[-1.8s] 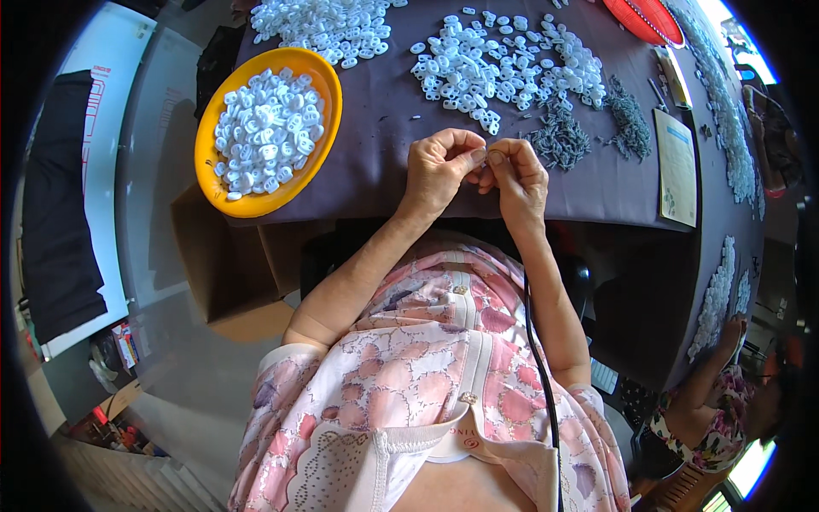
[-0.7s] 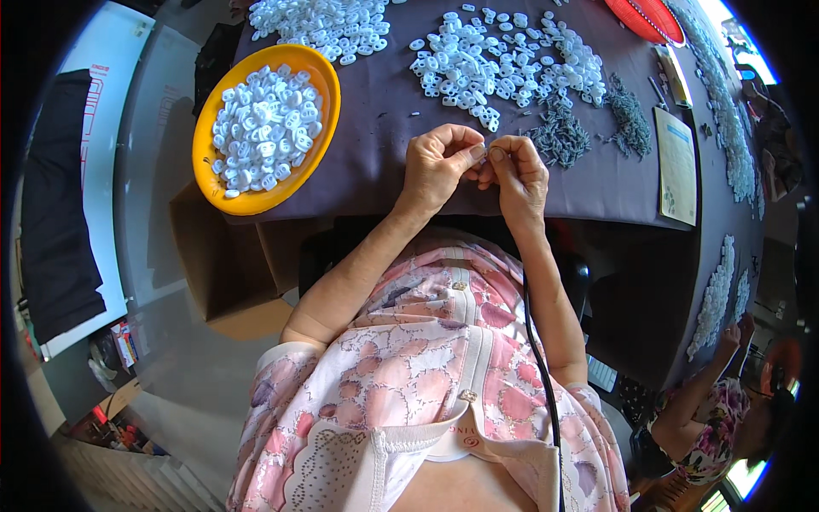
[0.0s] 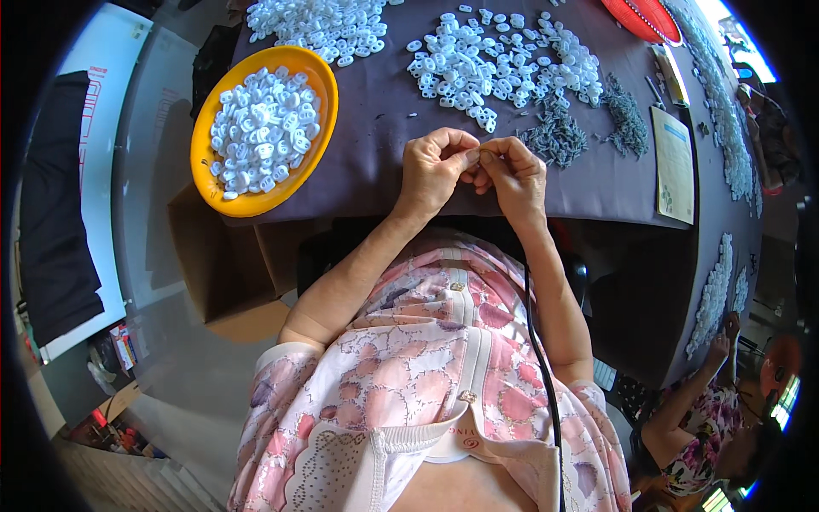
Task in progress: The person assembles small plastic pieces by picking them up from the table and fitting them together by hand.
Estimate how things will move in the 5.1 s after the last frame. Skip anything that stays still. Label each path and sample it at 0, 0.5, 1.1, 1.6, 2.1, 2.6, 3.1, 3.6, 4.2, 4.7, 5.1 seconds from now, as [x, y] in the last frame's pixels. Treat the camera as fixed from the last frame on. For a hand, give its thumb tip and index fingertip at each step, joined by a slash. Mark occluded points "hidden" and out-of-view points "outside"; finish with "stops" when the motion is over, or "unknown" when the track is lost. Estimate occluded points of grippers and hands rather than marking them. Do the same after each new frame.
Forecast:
white plastic buckle half: [477, 154] [477, 155] [469, 140] [470, 143] [465, 140] [465, 142] [467, 140] [469, 142] stops
left hand: [479, 147]/[479, 145] [476, 150]/[478, 149] [469, 139]/[470, 128] [468, 141]/[470, 136] [463, 139]/[463, 131] [463, 138]/[463, 130] [464, 140]/[465, 131] [466, 140]/[465, 133] stops
right hand: [484, 151]/[480, 152] [484, 154]/[481, 157] [505, 130]/[507, 122] [487, 100]/[489, 95] [490, 144]/[488, 131] [487, 146]/[483, 133] [494, 138]/[487, 133] [491, 140]/[492, 135] [486, 141]/[485, 134] [480, 149]/[479, 136] [479, 147]/[479, 139]

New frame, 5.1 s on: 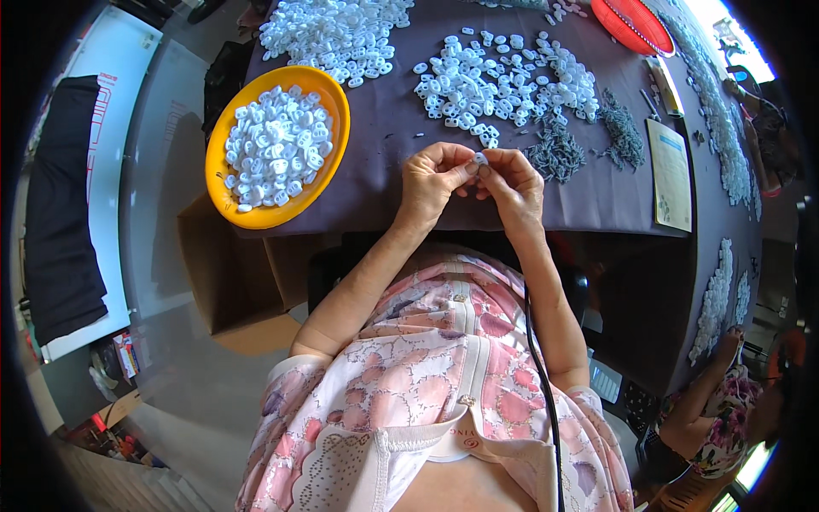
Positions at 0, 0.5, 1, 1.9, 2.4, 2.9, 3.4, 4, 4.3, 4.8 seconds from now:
white plastic buckle half: [476, 165] [482, 174] hidden hidden hidden [481, 180] [425, 154] hidden hidden hidden
white plastic buckle half: [480, 159] [484, 173] hidden hidden hidden [482, 179] [427, 151] hidden hidden hidden
left hand: [475, 161]/[472, 155] [476, 172]/[481, 166] [473, 179]/[479, 176] [471, 179]/[472, 178] [471, 175]/[470, 174] [474, 170]/[470, 174] [417, 151]/[415, 154] [407, 137]/[407, 134] [476, 116]/[476, 112] [500, 118]/[496, 106]
right hand: [482, 165]/[482, 157] [491, 182]/[491, 172] [493, 185]/[488, 176] [491, 188]/[487, 178] [489, 184]/[485, 174] [484, 190]/[486, 168] [530, 155]/[528, 153] [516, 150]/[520, 148] [508, 173]/[510, 167] [511, 171]/[513, 163]

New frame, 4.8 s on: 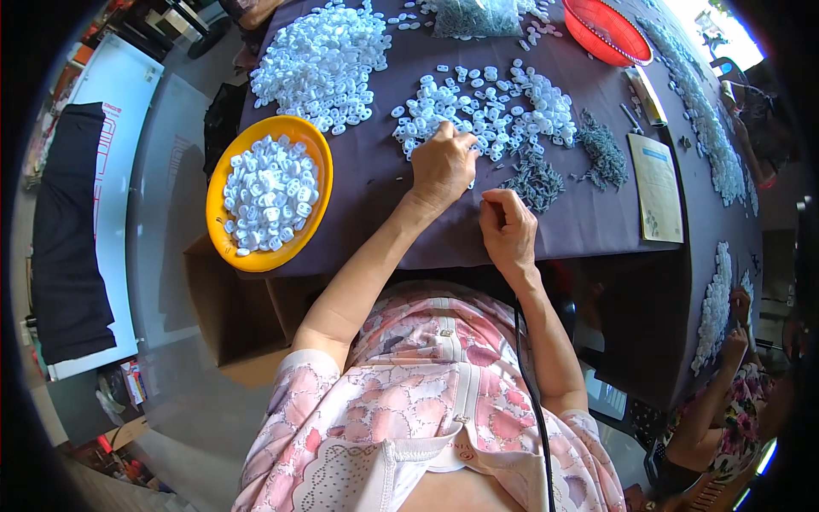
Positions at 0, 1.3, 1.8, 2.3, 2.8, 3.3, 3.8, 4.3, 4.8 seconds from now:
white plastic buckle half: hidden hidden hidden hidden hidden hidden [478, 158] [478, 195] [468, 196]
left hand: [477, 154]/[473, 142] [460, 206]/[464, 203] stops
right hand: [489, 206]/[490, 198] [469, 209]/[469, 206] [473, 206]/[472, 202] [470, 209]/[470, 200] [467, 209]/[469, 198] [467, 152]/[481, 151] [477, 159]/[484, 155] [479, 197]/[476, 187] [469, 200]/[467, 187]

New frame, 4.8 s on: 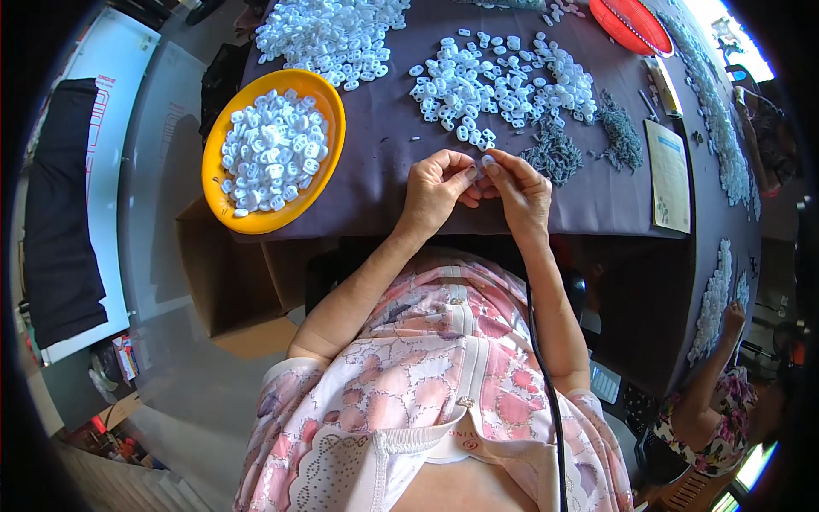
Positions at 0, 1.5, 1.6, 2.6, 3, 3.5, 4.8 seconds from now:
white plastic buckle half: [488, 161] [482, 165] [483, 165] hidden hidden hidden [475, 178]
left hand: [475, 166]/[478, 167] [478, 169]/[480, 169] [478, 169]/[480, 169] [466, 176]/[472, 172] [461, 178]/[469, 172] [465, 178]/[471, 177] [469, 169]/[470, 177]
right hand: [489, 166]/[487, 152] [487, 173]/[486, 158] [487, 174]/[486, 158] [488, 186]/[479, 172] [485, 184]/[477, 173] [484, 184]/[482, 179] [476, 189]/[479, 169]

